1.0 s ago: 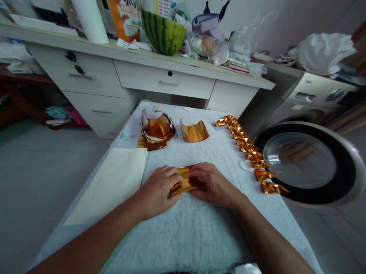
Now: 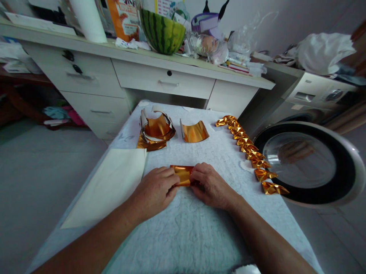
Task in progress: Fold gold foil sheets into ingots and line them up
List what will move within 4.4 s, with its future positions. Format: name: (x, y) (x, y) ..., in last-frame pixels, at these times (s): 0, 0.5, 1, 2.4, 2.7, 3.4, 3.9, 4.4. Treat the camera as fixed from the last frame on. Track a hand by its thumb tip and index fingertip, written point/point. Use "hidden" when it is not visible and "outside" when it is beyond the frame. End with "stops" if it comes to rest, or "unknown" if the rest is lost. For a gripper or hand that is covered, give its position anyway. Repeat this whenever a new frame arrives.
left hand: (176, 186)/(176, 190) (177, 183)/(176, 190) (178, 182)/(174, 189) (170, 181)/(168, 187) (171, 182)/(170, 181) (171, 185)/(173, 185) (177, 183)/(173, 182) (174, 183)/(174, 178)
right hand: (195, 187)/(192, 187) (194, 182)/(194, 187) (194, 180)/(198, 185) (196, 180)/(199, 183) (197, 181)/(199, 180) (188, 183)/(189, 186) (186, 183)/(187, 184) (181, 184)/(187, 180)

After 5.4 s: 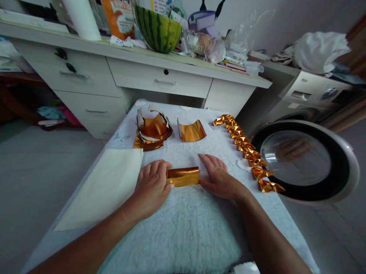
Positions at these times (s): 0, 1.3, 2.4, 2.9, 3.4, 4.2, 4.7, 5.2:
gold foil sheet with white backing: (183, 177) (185, 174) (179, 162) (184, 167) (183, 174) (184, 177) (183, 178) (182, 173)
left hand: (168, 182)/(171, 169) (172, 169)/(173, 168) (177, 170)/(179, 165) (172, 167)/(171, 173) (169, 170)/(168, 167) (170, 182)/(185, 181) (183, 204)/(187, 180) (182, 189)/(182, 185)
right hand: (202, 181)/(198, 156) (199, 167)/(201, 169) (181, 195)/(174, 167) (197, 163)/(196, 163) (194, 165)/(200, 160) (200, 174)/(187, 170) (196, 189)/(192, 184) (193, 174)/(195, 178)

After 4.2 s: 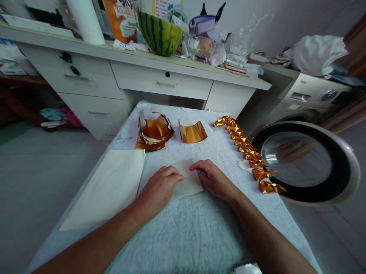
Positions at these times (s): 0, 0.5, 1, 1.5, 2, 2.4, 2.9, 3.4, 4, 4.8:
left hand: (172, 182)/(186, 182) (185, 204)/(188, 180) (184, 190)/(184, 186) (177, 179)/(176, 184) (177, 178)/(176, 182) (177, 177)/(176, 182) (177, 178)/(176, 182) (177, 178)/(176, 183) (177, 178)/(175, 183) (174, 175)/(171, 180)
right hand: (202, 175)/(189, 170) (198, 190)/(194, 184) (195, 175)/(197, 178) (194, 174)/(196, 174) (194, 175)/(195, 160) (192, 173)/(196, 162) (192, 172)/(192, 175) (190, 174)/(192, 176) (192, 174)/(193, 174) (195, 173)/(195, 164)

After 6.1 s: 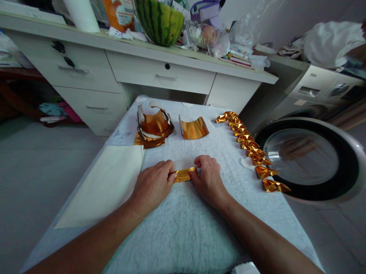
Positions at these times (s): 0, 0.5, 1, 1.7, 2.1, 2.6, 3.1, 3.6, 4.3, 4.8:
left hand: (173, 174)/(171, 177) (170, 173)/(172, 176) (170, 180)/(171, 175) (167, 181)/(172, 175) (167, 181)/(172, 175) (168, 180)/(172, 176) (169, 181)/(168, 182) (163, 183)/(168, 181) (168, 173)/(172, 176) (168, 170)/(175, 168)
right hand: (194, 171)/(193, 165) (191, 172)/(186, 174) (176, 179)/(186, 174) (185, 178)/(192, 169) (197, 175)/(201, 163) (190, 178)/(186, 180) (188, 179)/(186, 179) (196, 178)/(191, 174) (194, 176)/(189, 174) (196, 175)/(192, 177)

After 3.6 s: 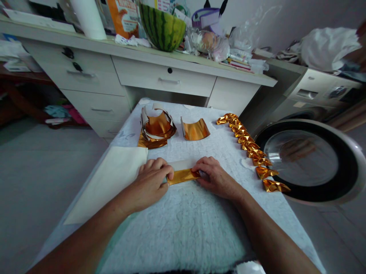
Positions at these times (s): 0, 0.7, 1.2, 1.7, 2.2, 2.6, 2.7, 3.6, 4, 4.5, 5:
left hand: (166, 183)/(171, 181) (171, 173)/(174, 176) (171, 170)/(177, 168) (178, 182)/(181, 173) (183, 180)/(187, 183) (181, 181)/(185, 183) (181, 181)/(184, 184) (181, 177)/(180, 181) stops
right hand: (198, 178)/(193, 174) (196, 176)/(191, 173) (198, 174)/(194, 177) (189, 182)/(186, 187) (194, 180)/(189, 176) (191, 183)/(189, 182) (191, 182)/(189, 183) (189, 177)/(190, 179) stops

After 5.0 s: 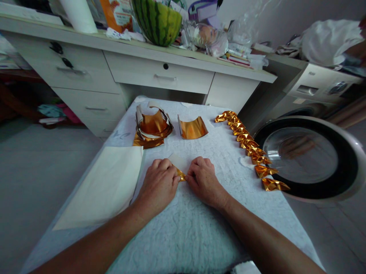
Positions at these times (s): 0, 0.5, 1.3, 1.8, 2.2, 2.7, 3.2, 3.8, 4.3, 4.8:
gold foil sheet with white backing: (180, 168) (180, 169) (180, 169) (181, 169) (179, 168) (177, 170) (180, 162) (186, 165) stops
left hand: (178, 176)/(177, 179) (177, 176)/(182, 178) (174, 178)/(182, 178) (177, 177)/(182, 178) (175, 173)/(174, 161) (167, 167)/(169, 149) (170, 164)/(170, 164) (170, 170)/(176, 161) (173, 175)/(183, 172) (184, 182)/(191, 182)
right hand: (187, 176)/(189, 179) (188, 176)/(187, 176) (188, 177)/(188, 164) (197, 177)/(192, 159) (190, 177)/(191, 161) (189, 179)/(191, 160) (194, 167)/(200, 150) (196, 163)/(195, 165) (197, 163)/(201, 161) (196, 164)/(196, 162)

